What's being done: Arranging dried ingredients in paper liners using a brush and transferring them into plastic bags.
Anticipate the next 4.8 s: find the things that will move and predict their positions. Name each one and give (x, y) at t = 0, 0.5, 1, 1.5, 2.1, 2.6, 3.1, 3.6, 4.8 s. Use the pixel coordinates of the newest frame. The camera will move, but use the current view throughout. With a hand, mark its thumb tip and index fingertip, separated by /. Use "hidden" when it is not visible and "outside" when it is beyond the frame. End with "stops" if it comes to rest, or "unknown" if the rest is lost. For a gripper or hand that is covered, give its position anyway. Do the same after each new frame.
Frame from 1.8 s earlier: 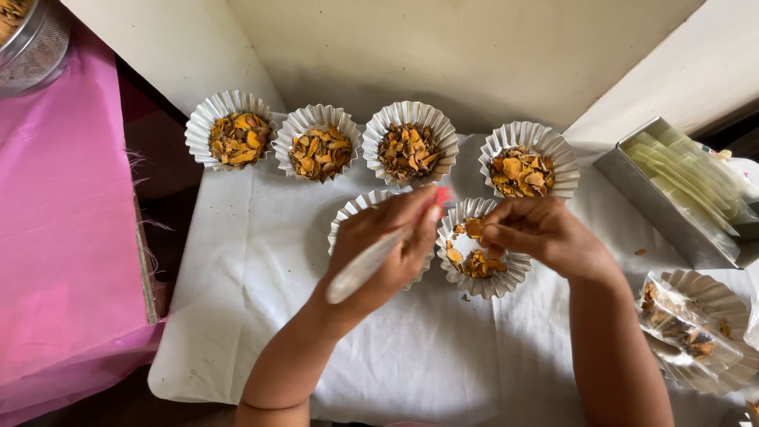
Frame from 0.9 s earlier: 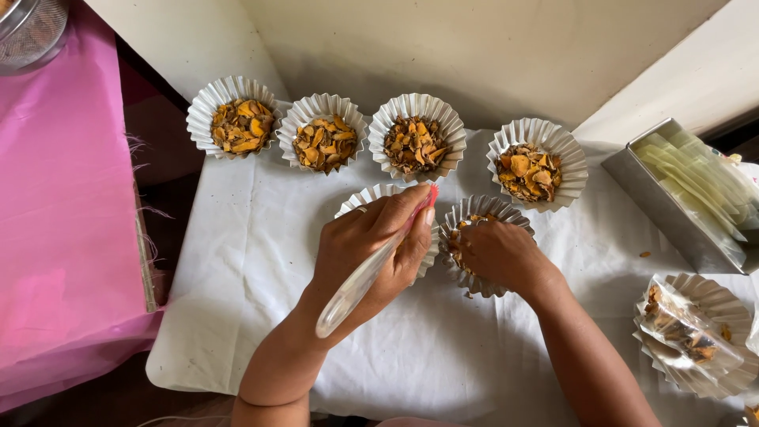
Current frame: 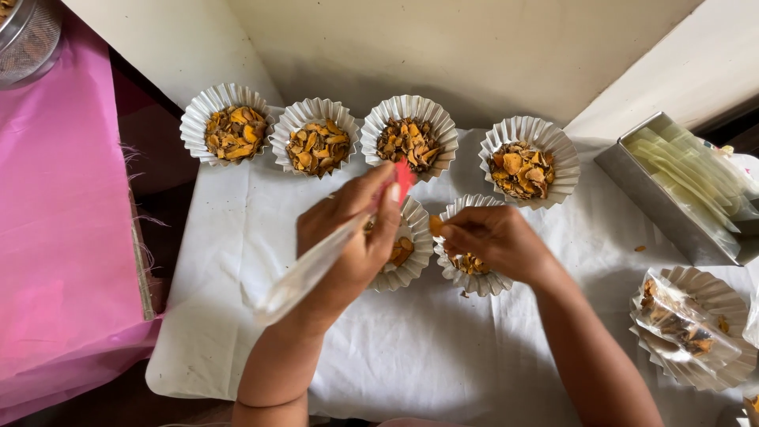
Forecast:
red silicone brush with clear handle: (344, 237) (354, 245) (367, 240) (382, 251) (327, 249) (346, 257) (364, 244) (422, 244) (369, 255)
left hand: (390, 192)/(391, 164) (403, 198)/(400, 169) (414, 203)/(415, 182) (444, 226)/(450, 211) (386, 200)/(390, 176) (403, 206)/(402, 180) (419, 207)/(419, 186) (461, 226)/(467, 211) (427, 212)/(424, 191)
right hand: (447, 235)/(440, 236) (482, 233)/(481, 228) (470, 229)/(480, 239) (484, 214)/(472, 223) (435, 228)/(425, 214) (477, 253)/(483, 246) (486, 245)/(477, 238) (505, 223)/(493, 211) (469, 242)/(468, 233)

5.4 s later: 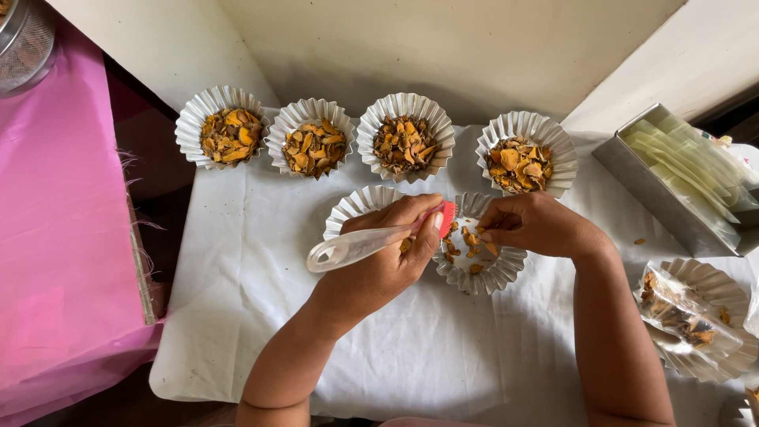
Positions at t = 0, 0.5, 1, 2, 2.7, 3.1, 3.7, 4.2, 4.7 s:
red silicone brush with clear handle: (388, 236) (413, 262) (420, 255) (356, 271) (366, 270) (376, 262) (403, 254) (323, 264) (347, 271)
left hand: (435, 217)/(443, 202) (468, 239)/(480, 218) (457, 237)/(465, 219) (411, 217)/(411, 195) (415, 217)/(414, 197) (421, 218)/(426, 200) (456, 224)/(465, 203) (391, 212)/(397, 183) (404, 215)/(407, 190)
right hand: (487, 238)/(484, 233) (497, 233)/(489, 221) (487, 236)/(482, 224) (447, 261)/(452, 226) (466, 250)/(465, 243) (475, 232)/(469, 226) (503, 217)/(492, 207) (447, 234)/(439, 225) (464, 243)/(457, 232)

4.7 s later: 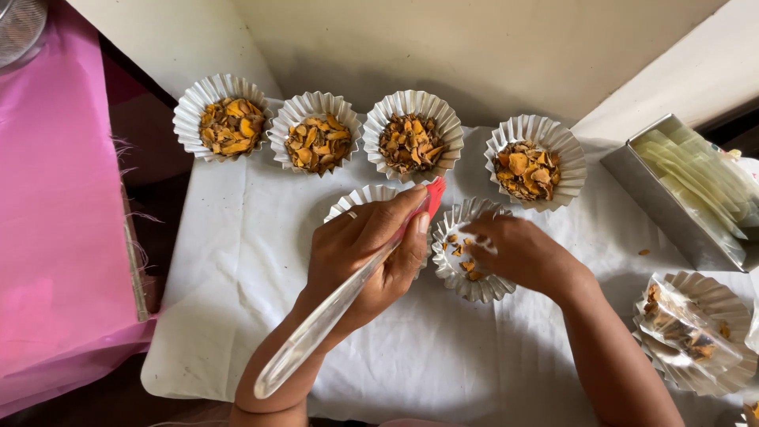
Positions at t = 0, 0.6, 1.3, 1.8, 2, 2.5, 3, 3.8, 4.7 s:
red silicone brush with clear handle: (362, 275) (365, 276) (367, 283) (368, 289) (371, 290) (390, 252) (420, 258) (337, 282) (335, 288)
left hand: (422, 218)/(427, 193) (426, 217)/(427, 194) (427, 220)/(428, 196) (431, 227)/(430, 202) (433, 227)/(434, 200) (454, 225)/(461, 207) (483, 240)/(493, 222) (414, 232)/(421, 207) (413, 233)/(417, 208)
right hand: (472, 246)/(465, 234) (483, 245)/(477, 228) (464, 255)/(450, 242) (461, 250)/(456, 244) (462, 248)/(458, 248) (498, 235)/(495, 226) (507, 237)/(502, 227) (436, 228)/(440, 224) (471, 257)/(473, 243)

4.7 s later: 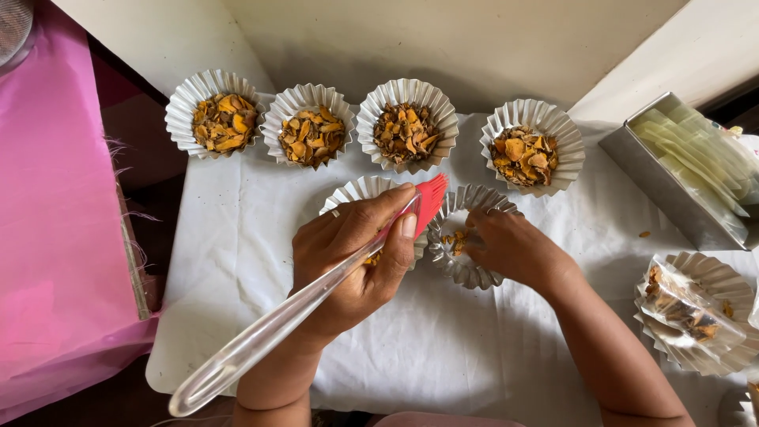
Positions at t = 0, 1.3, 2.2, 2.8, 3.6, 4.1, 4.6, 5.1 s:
red silicone brush with clear handle: (330, 279) (443, 241) (338, 258) (351, 261) stops
left hand: (407, 220)/(410, 195) (475, 221)/(482, 211) (407, 206)/(410, 186) (421, 208)/(420, 187) (416, 212)/(415, 191) stops
right hand: (471, 246)/(473, 232) (493, 239)/(490, 225) (451, 211)/(445, 204) (489, 235)/(474, 227) (468, 250)/(460, 241) (463, 246)/(452, 236) (452, 246)/(444, 242) (451, 242)/(450, 241)

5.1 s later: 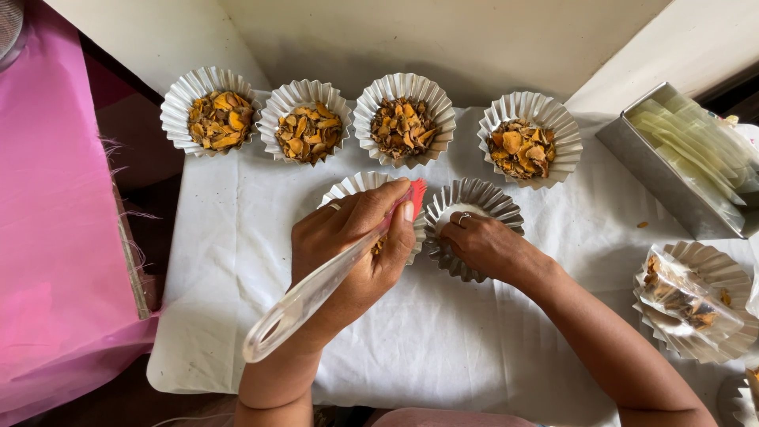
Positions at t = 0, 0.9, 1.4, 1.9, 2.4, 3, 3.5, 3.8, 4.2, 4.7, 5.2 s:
red silicone brush with clear handle: (347, 257) (382, 239) (327, 266) (335, 247) (292, 105) (280, 115) (290, 124) stops
fluted metal cup: (473, 229) (473, 229) (473, 229) (473, 229) (473, 229) (473, 229) (473, 229) (473, 229) (473, 229) (528, 254) (577, 261)
left hand: (412, 204)/(411, 182) (443, 205)/(446, 190) (400, 202)/(400, 181) (388, 191)/(391, 167) (281, 123)/(279, 105) (281, 128)/(263, 110) (283, 137)/(278, 105) (335, 182)/(325, 160) (448, 281)/(451, 250) (494, 285)/(495, 289) (474, 279)/(474, 253)
right hand: (449, 237)/(448, 236) (485, 229)/(483, 223) (404, 216)/(420, 217) (465, 207)/(463, 206) (514, 220)/(508, 198) (517, 234)/(511, 201) (524, 231)/(519, 200) (633, 152)/(635, 147) (667, 164)/(680, 150) (681, 165)/(688, 144) (709, 139)/(694, 137)

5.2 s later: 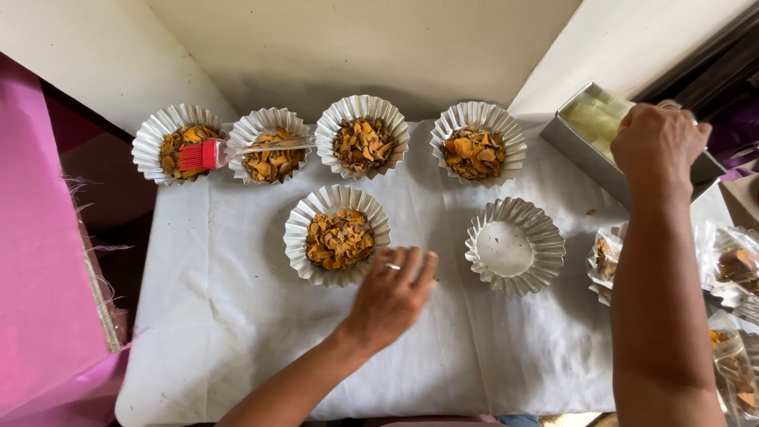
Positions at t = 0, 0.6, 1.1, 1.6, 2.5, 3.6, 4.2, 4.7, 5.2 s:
fluted metal cup: (515, 246) (515, 246) (515, 246) (515, 246) (515, 246) (524, 286) (644, 386) (620, 363) (620, 363)
fluted metal cup of dried slices: (338, 235) (350, 234) (381, 234) stops
clear plastic bag: (607, 119) (615, 121) (538, 153) (446, 195) (435, 197) (395, 188) (404, 194) (407, 195) (383, 201)
left hand: (436, 278)/(431, 253) (390, 265)/(405, 256) (435, 267)/(437, 250) (442, 205)/(423, 150) (395, 202)/(410, 192) (356, 222)/(379, 198) (361, 226)/(384, 210) (385, 221)/(392, 217) (367, 204)/(375, 197)
right hand: (634, 131)/(623, 130) (657, 112)/(655, 111) (590, 130)/(588, 135) (434, 249)/(452, 142) (424, 239)/(440, 143) (515, 335)/(504, 317) outside/(608, 408) (481, 380)/(496, 335) (383, 245)/(371, 137)

